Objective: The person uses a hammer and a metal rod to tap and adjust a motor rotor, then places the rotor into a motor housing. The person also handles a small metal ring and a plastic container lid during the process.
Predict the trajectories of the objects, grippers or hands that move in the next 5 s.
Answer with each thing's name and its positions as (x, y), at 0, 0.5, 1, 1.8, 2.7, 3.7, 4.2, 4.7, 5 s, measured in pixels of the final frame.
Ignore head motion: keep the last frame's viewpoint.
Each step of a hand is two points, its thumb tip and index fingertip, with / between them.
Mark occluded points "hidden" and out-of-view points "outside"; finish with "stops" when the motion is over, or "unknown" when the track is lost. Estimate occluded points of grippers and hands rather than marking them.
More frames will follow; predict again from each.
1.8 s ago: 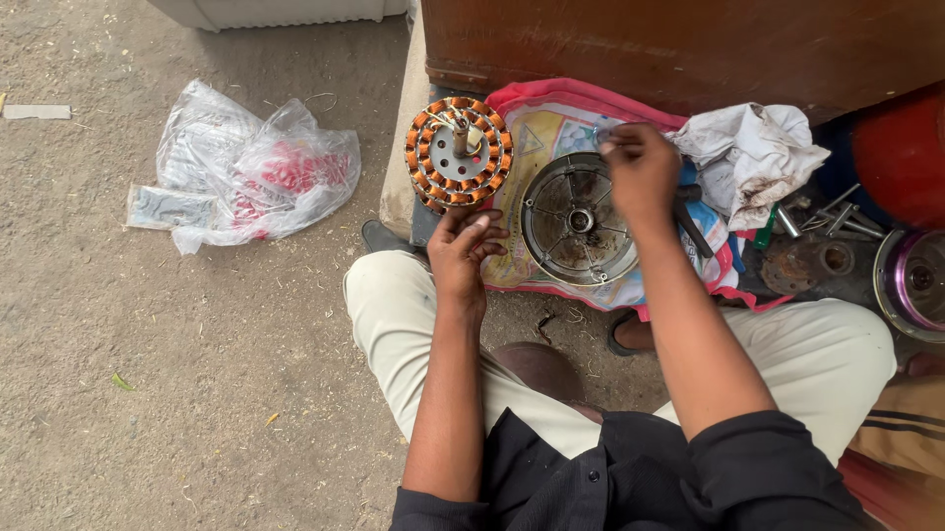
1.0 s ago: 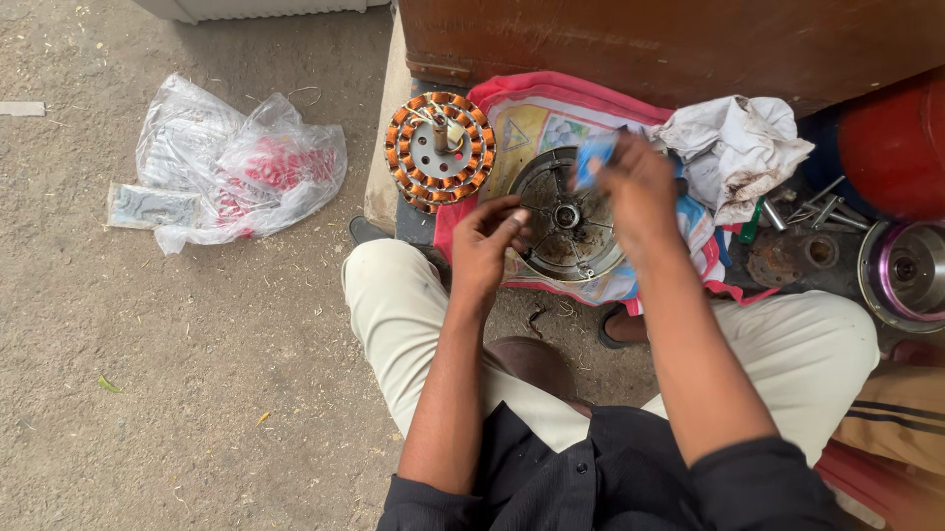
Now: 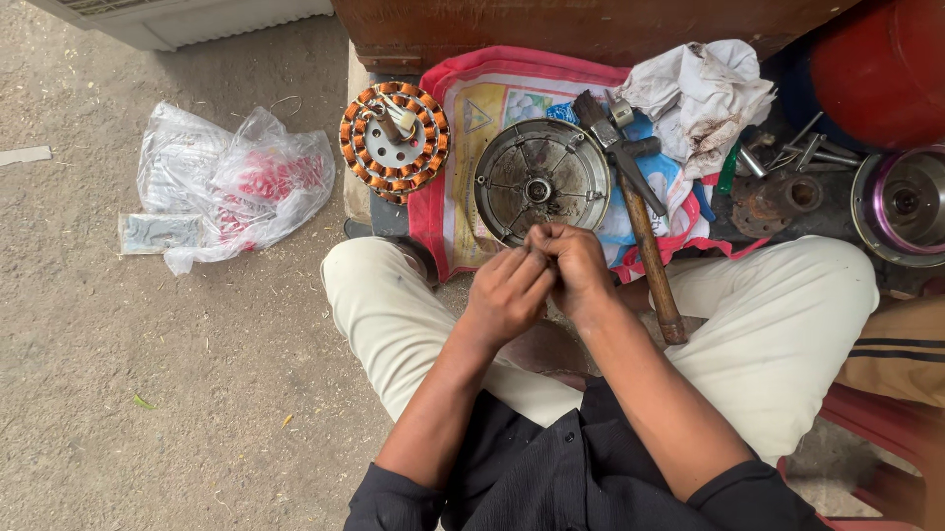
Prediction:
wooden-handled hammer: (647, 239) (647, 239) (647, 239) (647, 239) (647, 239) (634, 220) (582, 217) (576, 224) (573, 224)
small blue plastic packet: (536, 256) (533, 270) (525, 345) hidden hidden hidden hidden hidden hidden
small metal bearing ring: hidden hidden (510, 279) (535, 192) (532, 184) stops
flat dark metal tool: (617, 152) (617, 152) (617, 152) (617, 152) (629, 134) (746, 163) stops
left hand: (541, 280)/(543, 271) (507, 218)/(534, 242) (506, 217)/(537, 245) (480, 196)/(483, 213) (495, 208)/(480, 217) (486, 202)/(469, 216) (489, 203)/(476, 223) stops
right hand: (536, 233)/(536, 240) (533, 235)/(536, 231) (516, 298)/(522, 278) (531, 200)/(544, 193) (630, 184)/(644, 152) (613, 248)/(638, 225) (574, 259)/(593, 210) (578, 250)/(594, 206) (572, 251)/(592, 205)

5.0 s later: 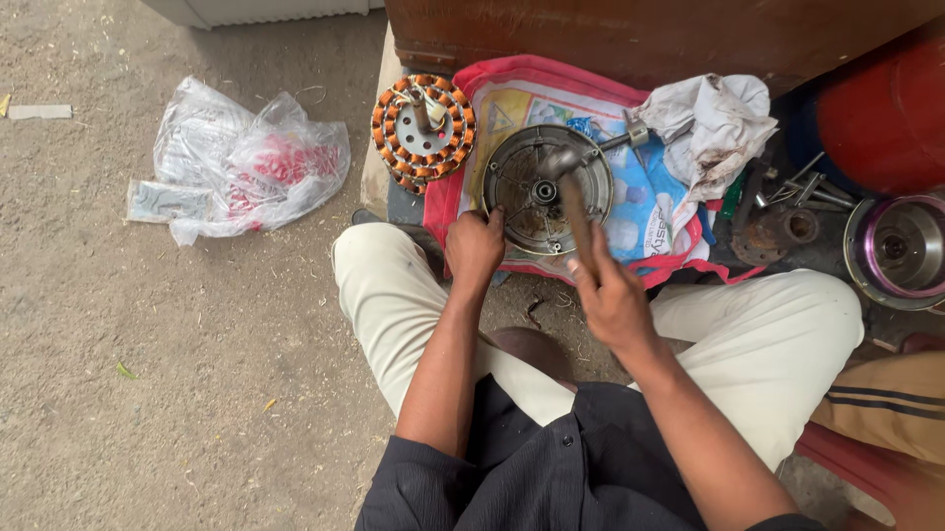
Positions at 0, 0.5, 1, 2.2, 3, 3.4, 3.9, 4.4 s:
wooden-handled hammer: (580, 233) (603, 222) (603, 221) (576, 237) (613, 217) (567, 237) (587, 238) (582, 231)
right hand: (575, 261)/(599, 219) (587, 260)/(614, 216) (591, 256)/(613, 212) (572, 264)/(591, 221) (605, 254)/(626, 211) (566, 257)/(579, 210) (587, 265)/(603, 219) (584, 260)/(597, 212)

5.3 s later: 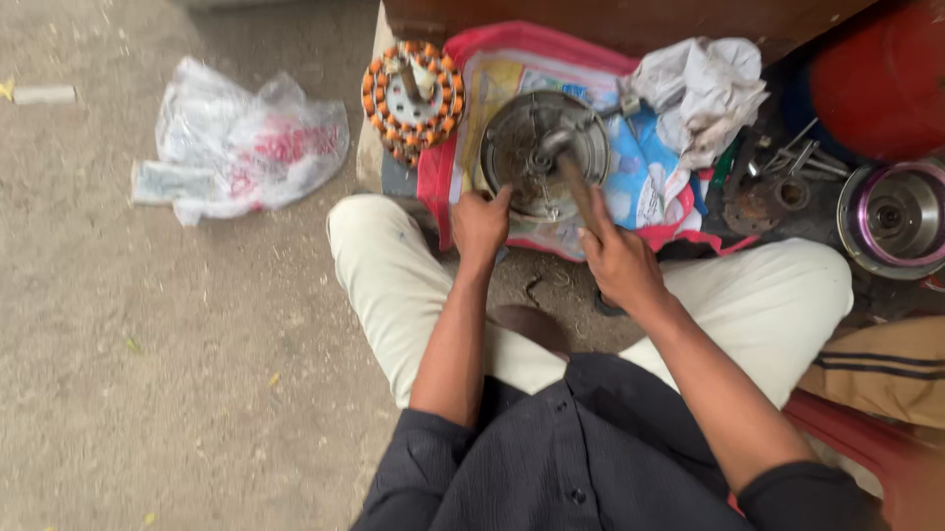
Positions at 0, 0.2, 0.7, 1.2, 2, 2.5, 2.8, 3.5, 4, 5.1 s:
copper-wound motor rotor with shaft: (412, 93) (412, 93) (412, 93) (412, 93) (415, 100) (491, 150) (496, 152) (524, 170) (554, 204) (625, 213)
wooden-handled hammer: (585, 204) (590, 199) (908, 174) hidden hidden hidden hidden hidden hidden hidden
left hand: (510, 184)/(493, 206) (506, 184)/(490, 205) (493, 172)/(479, 205) (570, 212)/(558, 209) (407, 120)/(407, 113) (443, 145)/(476, 129) (457, 146)/(480, 130) (483, 144)/(512, 144) (537, 170)/(557, 179) (505, 193)/(481, 219)
right hand: (584, 228)/(601, 176) (585, 227)/(604, 178) (892, 170)/(942, 149) (624, 219)/(600, 217) (536, 255)/(541, 236) (513, 173)/(523, 146) (517, 172)/(528, 147) (538, 194)/(546, 169) (634, 190)/(644, 180) (693, 174)/(685, 175)

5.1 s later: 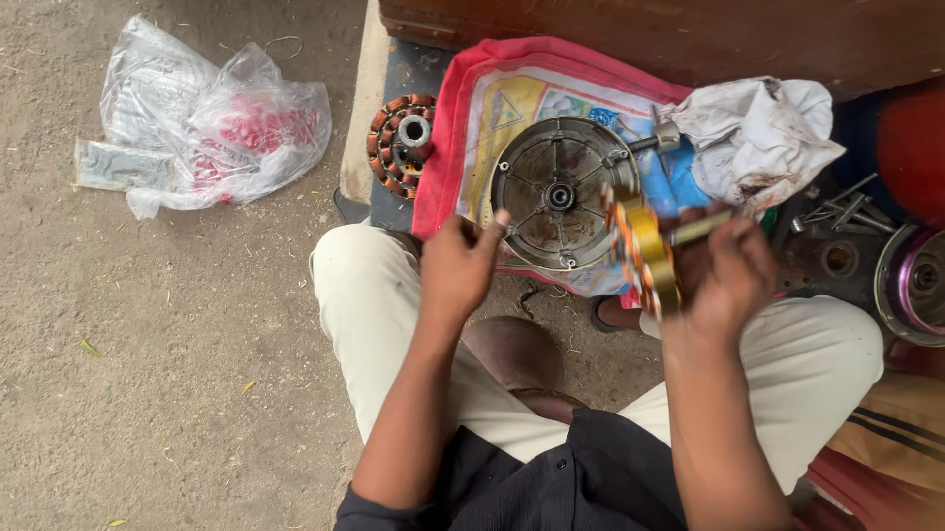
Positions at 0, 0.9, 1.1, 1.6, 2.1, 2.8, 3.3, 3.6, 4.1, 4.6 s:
copper-wound motor rotor with shaft: (644, 254) (594, 183) (564, 187) (555, 192) (558, 187) (562, 191) (568, 186) (573, 192) (558, 201) (554, 205)
round metal motor housing: (564, 193) (567, 192) (558, 193) (558, 193) (558, 190) (566, 193) (573, 190) (575, 195) (559, 205) (554, 212)
left hand: (509, 217)/(480, 240) (531, 222)/(507, 195) (512, 217)/(489, 194) (495, 218)/(477, 201) (539, 242)/(534, 230) (557, 246)/(559, 244) (538, 238)/(528, 249) (509, 220)/(513, 231) (496, 211)/(477, 202) (491, 211)/(472, 191)
right hand: (728, 222)/(717, 219) (652, 155)/(645, 159) (587, 177)/(595, 167) (555, 188)/(554, 181) (569, 180)/(570, 174) (574, 179)/(576, 173) (578, 177)/(579, 172) (586, 187)/(592, 179) (570, 198)/(576, 191) (568, 196)/(573, 189)

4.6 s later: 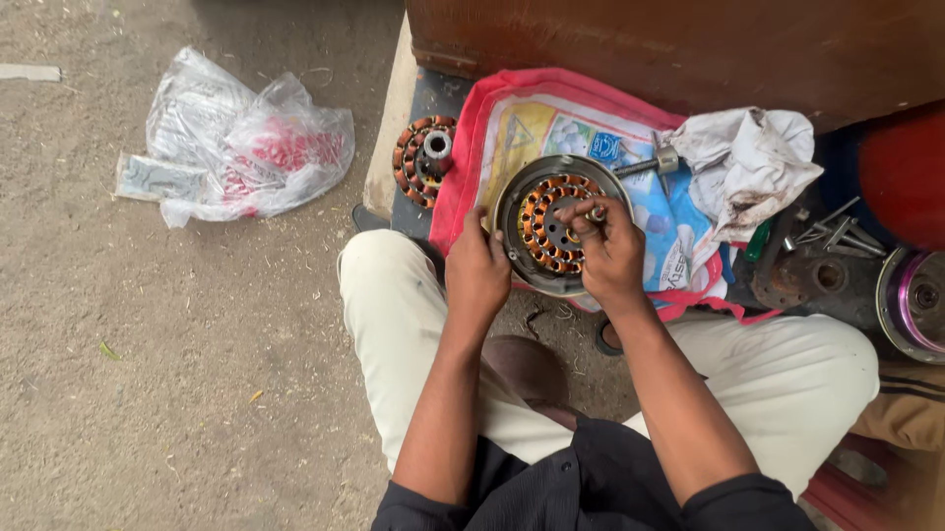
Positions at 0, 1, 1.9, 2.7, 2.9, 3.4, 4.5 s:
left hand: (501, 228)/(484, 209) (496, 250)/(481, 216) (485, 221)/(474, 202) (506, 246)/(486, 226) (504, 248)/(487, 226) (505, 246)/(488, 217) (547, 264)/(496, 193)

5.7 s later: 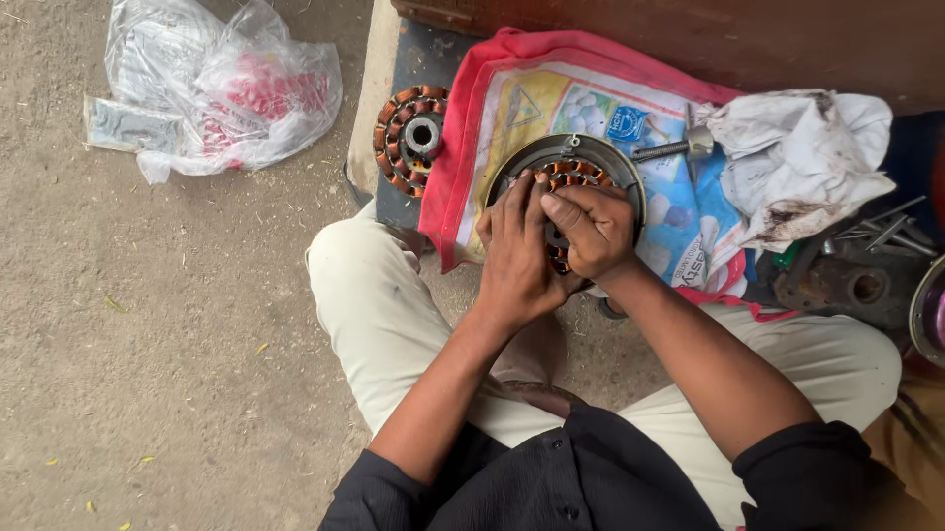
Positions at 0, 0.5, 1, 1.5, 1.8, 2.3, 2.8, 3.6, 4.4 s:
copper-wound motor rotor with shaft: (565, 209) (562, 213) (564, 208) (559, 194) (563, 195) (561, 198) (569, 197) (581, 197) (564, 196)
left hand: (581, 263)/(536, 177) (574, 260)/(538, 182) (564, 259)/(534, 185) (570, 248)/(538, 157) (575, 249)/(540, 157) (575, 251)/(537, 170) (508, 204)/(485, 178) (509, 191)/(504, 151) (490, 180)/(483, 181)
right hand: (554, 198)/(550, 206) (553, 207)/(550, 206) (553, 204)/(551, 210) (549, 177)/(550, 193) (548, 183)/(565, 207) (551, 183)/(566, 204) (579, 219)/(582, 184) (628, 233)/(658, 215) (617, 248)/(647, 208)

